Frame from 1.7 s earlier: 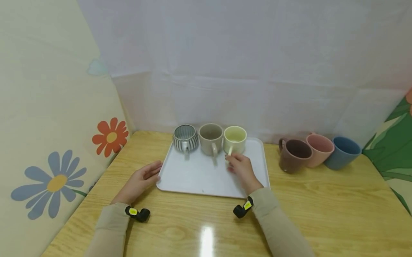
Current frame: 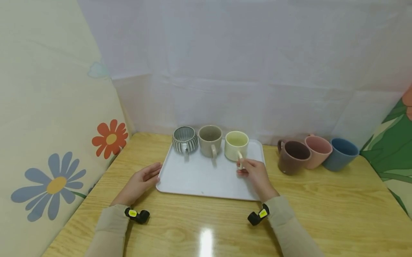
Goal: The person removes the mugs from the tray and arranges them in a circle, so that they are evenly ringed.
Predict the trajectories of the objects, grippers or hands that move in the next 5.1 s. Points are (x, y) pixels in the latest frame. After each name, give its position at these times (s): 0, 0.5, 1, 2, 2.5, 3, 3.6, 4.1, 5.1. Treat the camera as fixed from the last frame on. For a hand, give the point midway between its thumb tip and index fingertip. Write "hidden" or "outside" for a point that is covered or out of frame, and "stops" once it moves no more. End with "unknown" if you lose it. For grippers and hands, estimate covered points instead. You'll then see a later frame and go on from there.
pale yellow mug: (236, 145) (240, 151) (251, 155) (305, 151) (339, 156) (344, 171) (346, 179) (348, 179) (352, 178)
right hand: (226, 160) (234, 165) (250, 173) (309, 179) (342, 186) (348, 196) (351, 200) (356, 200) (370, 185)

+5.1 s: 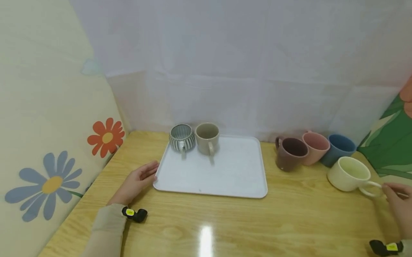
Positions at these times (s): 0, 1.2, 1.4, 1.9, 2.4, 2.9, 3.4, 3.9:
right hand: (367, 182) (252, 156) (242, 156) (221, 150) (209, 147) (200, 149) (196, 146) (195, 148)

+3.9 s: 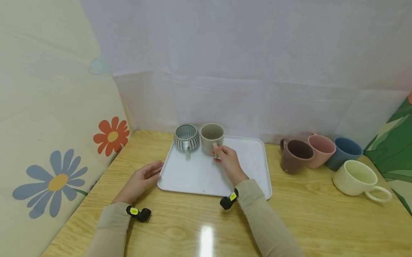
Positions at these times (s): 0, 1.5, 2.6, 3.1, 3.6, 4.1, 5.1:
taupe mug: (212, 138) (216, 146) (240, 159) (258, 161) (273, 168) (291, 175) (324, 186)
right hand: (200, 148) (209, 157) (240, 169) (257, 173) (274, 180) (293, 188) (326, 201)

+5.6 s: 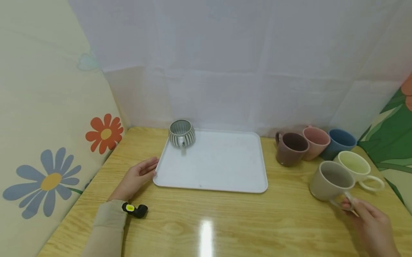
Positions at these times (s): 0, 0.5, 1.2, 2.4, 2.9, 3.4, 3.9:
taupe mug: (332, 181) (338, 184) stops
right hand: (333, 199) (341, 201) (342, 200) (295, 178) (247, 165) (214, 161) (189, 156)

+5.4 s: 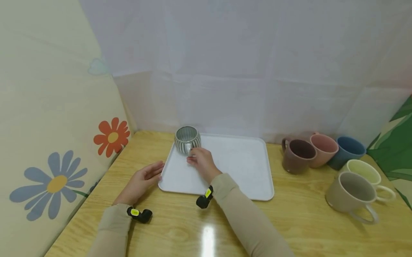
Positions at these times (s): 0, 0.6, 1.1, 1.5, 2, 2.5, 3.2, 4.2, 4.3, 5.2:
striped round mug: (187, 141) (189, 145) (193, 151) (200, 155) (209, 158) (221, 165) (258, 175) (297, 184) (297, 184) (305, 185)
right hand: (177, 151) (178, 154) (184, 161) (193, 165) (204, 169) (223, 178) (258, 194) (287, 203) (288, 203) (293, 203)

